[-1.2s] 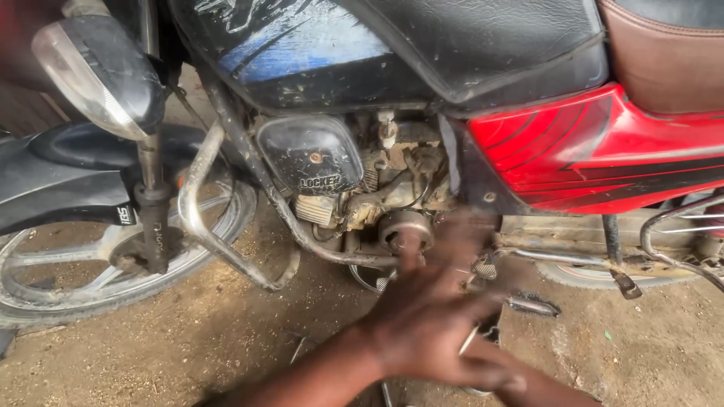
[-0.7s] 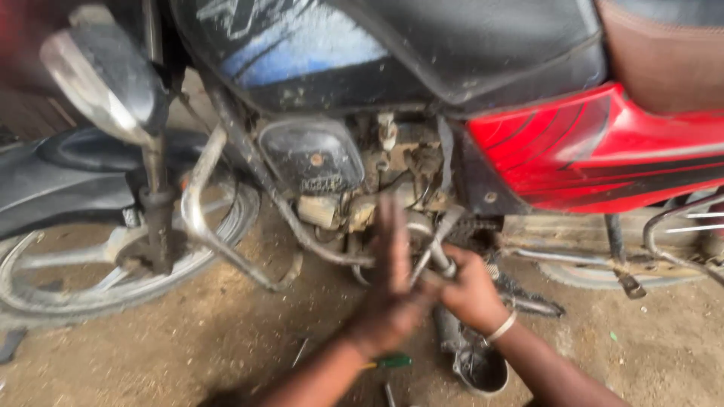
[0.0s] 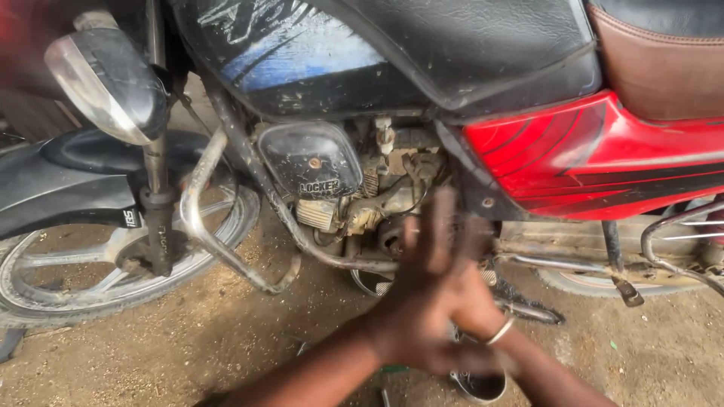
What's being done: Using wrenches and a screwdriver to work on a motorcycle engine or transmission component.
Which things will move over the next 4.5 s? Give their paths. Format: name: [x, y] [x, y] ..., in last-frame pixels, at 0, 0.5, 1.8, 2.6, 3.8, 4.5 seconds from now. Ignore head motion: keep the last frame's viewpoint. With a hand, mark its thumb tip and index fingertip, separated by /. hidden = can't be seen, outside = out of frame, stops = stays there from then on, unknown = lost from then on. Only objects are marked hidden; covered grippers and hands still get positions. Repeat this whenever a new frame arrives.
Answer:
metal T-handle socket wrench: [431, 268] [428, 277] hidden [389, 306] hidden hidden
left hand: [506, 370]/[468, 218] [407, 262]/[423, 217] [510, 315]/[466, 195] [373, 331]/[390, 307] [401, 307]/[385, 295] [394, 292]/[394, 286]
right hand: [428, 287]/[428, 282] [421, 297]/[419, 288] [416, 291]/[416, 278] [380, 331]/[381, 307] [399, 256]/[400, 267] [403, 250]/[403, 261]

